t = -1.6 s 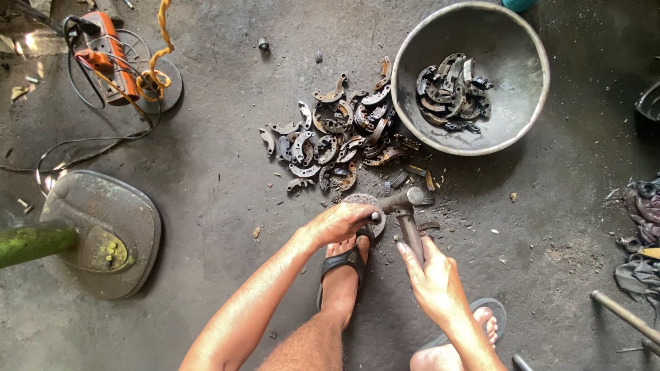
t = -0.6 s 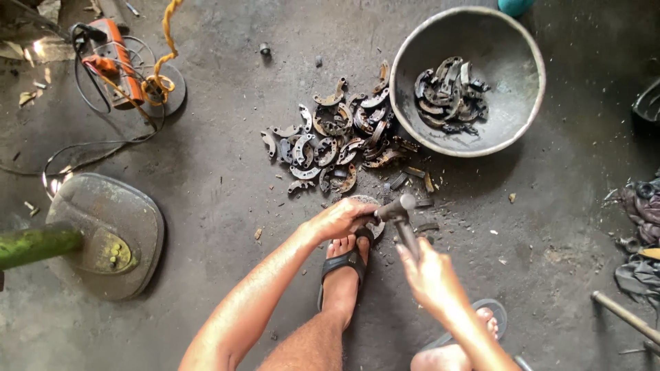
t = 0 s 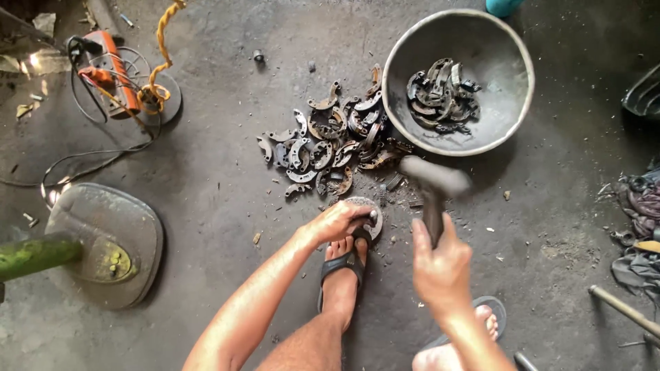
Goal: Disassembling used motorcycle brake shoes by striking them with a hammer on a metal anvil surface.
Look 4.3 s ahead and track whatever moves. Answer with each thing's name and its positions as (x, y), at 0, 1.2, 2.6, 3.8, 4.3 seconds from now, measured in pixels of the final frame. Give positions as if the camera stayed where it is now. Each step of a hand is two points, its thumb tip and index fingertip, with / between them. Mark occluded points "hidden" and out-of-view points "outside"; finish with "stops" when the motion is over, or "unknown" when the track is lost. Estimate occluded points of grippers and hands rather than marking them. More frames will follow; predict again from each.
metal hammer: (433, 201) (415, 252) (418, 247) (414, 246) (413, 245)
right hand: (416, 222)/(423, 225) (405, 270)/(411, 287) (408, 266)/(415, 281) (404, 266)/(412, 280) (405, 264)/(412, 276)

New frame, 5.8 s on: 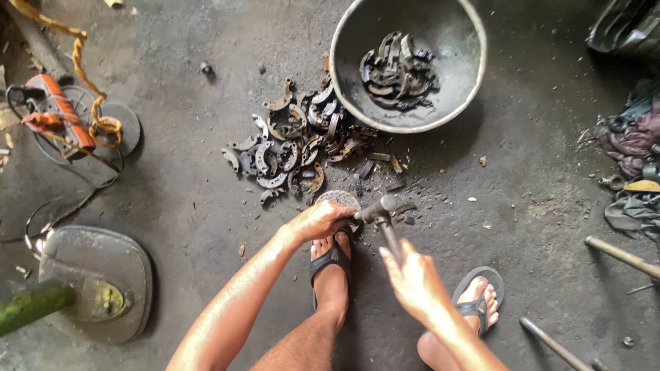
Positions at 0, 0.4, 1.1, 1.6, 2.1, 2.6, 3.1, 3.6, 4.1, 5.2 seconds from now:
metal hammer: (387, 228) (385, 226) (400, 234) (410, 214) (415, 189) (414, 185) (415, 185) (412, 184) (413, 184) (420, 191)
small steel chisel: (354, 217) (351, 218) (353, 211) (316, 192) (324, 212) (325, 215) (320, 215) (327, 207) (329, 210) (325, 212)
left hand: (348, 223)/(358, 215) (350, 224)/(356, 216) (352, 219)/(356, 210) (321, 200)/(320, 183) (334, 225)/(337, 201) (333, 227)/(335, 206) (327, 227)/(324, 204) (337, 212)/(329, 196) (330, 216)/(329, 203) (331, 216)/(333, 207)
right hand: (385, 250)/(395, 255) (383, 250)/(392, 248) (389, 255)/(401, 257) (408, 234)/(420, 236) (415, 207)/(427, 213) (419, 203)/(424, 204) (423, 204)/(426, 206) (422, 200)/(420, 203) (422, 204)/(423, 205) (417, 206)/(430, 214)

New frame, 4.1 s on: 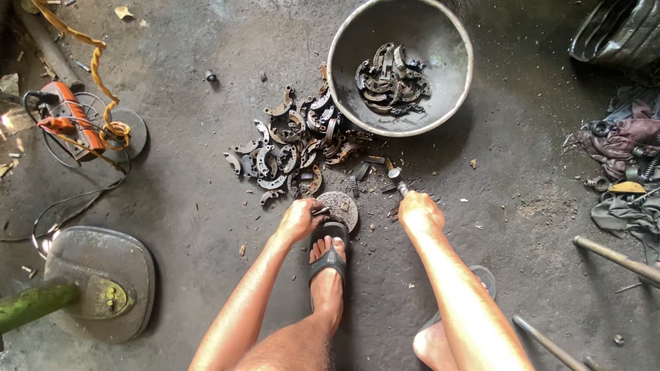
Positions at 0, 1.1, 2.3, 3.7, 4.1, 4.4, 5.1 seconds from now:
metal hammer: (401, 187) (408, 193) (391, 194) (360, 217) (366, 229) stops
right hand: (409, 205)/(411, 206) (405, 207)/(417, 216) (388, 213)/(401, 213) (356, 240)/(370, 240) (362, 249)/(376, 254) stops

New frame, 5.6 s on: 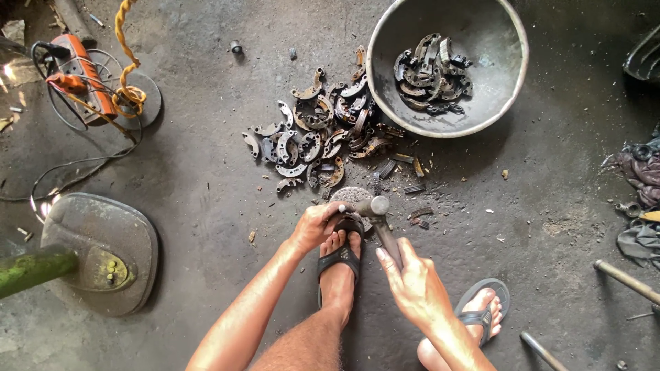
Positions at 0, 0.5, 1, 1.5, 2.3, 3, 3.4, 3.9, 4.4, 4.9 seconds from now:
metal hammer: (384, 228) (385, 228) (386, 227) (384, 225) (381, 223) (375, 212) (375, 200) (393, 192) (406, 224) (403, 224)
small steel chisel: (338, 212) (342, 213) (343, 212) (341, 212) (346, 213) (346, 211) (347, 205) (337, 202) (351, 211) (353, 212)
left hand: (341, 215)/(346, 205) (347, 216)/(352, 206) (346, 216)/(351, 206) (344, 215)/(349, 204) (349, 216)/(355, 205) (347, 214)/(351, 205) (349, 211)/(353, 201) (342, 206)/(347, 197) (351, 217)/(359, 205) (351, 217)/(361, 206)
right hand: (381, 252)/(393, 252) (383, 252)/(395, 252) (384, 251)/(396, 249) (384, 249)/(396, 248) (379, 247)/(391, 246) (376, 235)/(390, 237) (375, 224)/(390, 227) (389, 217)/(400, 219) (403, 248)/(413, 256) (399, 249)/(410, 260)

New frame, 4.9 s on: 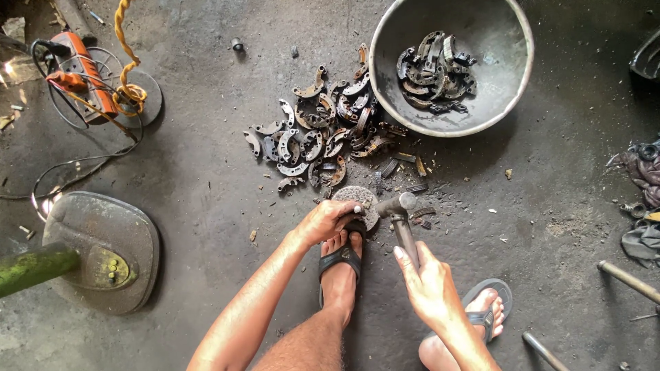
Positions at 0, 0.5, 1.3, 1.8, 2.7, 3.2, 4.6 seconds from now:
metal hammer: (403, 226) (399, 225) (396, 224) (392, 223) (384, 229) (417, 220) (405, 210)
small steel chisel: (353, 212) (357, 212) (358, 212) (360, 215) (352, 222) (360, 198) (356, 199)
left hand: (351, 218)/(361, 206) (349, 219)/(364, 207) (350, 219)/(364, 207) (354, 220)/(368, 208) (347, 221)/(362, 213) (365, 207)/(367, 197) (359, 209)/(362, 198)
right hand: (399, 251)/(410, 262) (396, 249)/(407, 259) (393, 248)/(405, 256) (391, 249)/(402, 255) (385, 251)/(396, 256) (411, 243)/(418, 252) (402, 234)/(410, 239)

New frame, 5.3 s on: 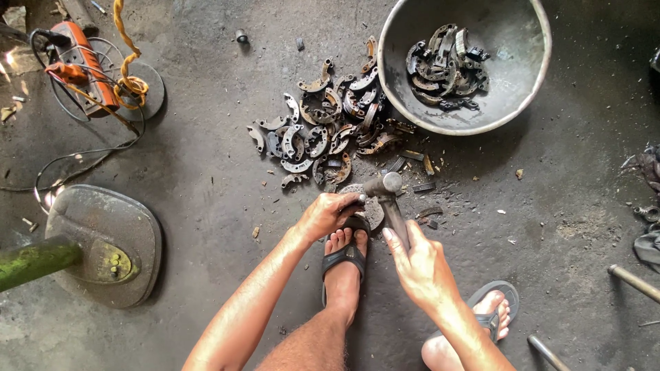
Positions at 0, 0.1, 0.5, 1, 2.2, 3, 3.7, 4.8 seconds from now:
metal hammer: (391, 207) (387, 207) (370, 213) (396, 211) (402, 191) (447, 203) (443, 199) (441, 204)
small steel chisel: (357, 201) (356, 201) (347, 210) (340, 199) (353, 198) (342, 215) (342, 212) hidden
left hand: (357, 210)/(362, 196) (356, 210)/(361, 199) (347, 219)/(358, 210) (347, 204)/(347, 195) (358, 207)/(361, 197) (345, 227)/(344, 206) (355, 226)/(348, 206) (329, 97)/(325, 90)
right hand: (388, 232)/(399, 235) (385, 231)/(392, 233) (375, 236)/(388, 240) (393, 234)/(405, 244) (397, 215)/(406, 208) (444, 219)/(459, 228) (440, 215)/(453, 219) (438, 221)/(450, 225)

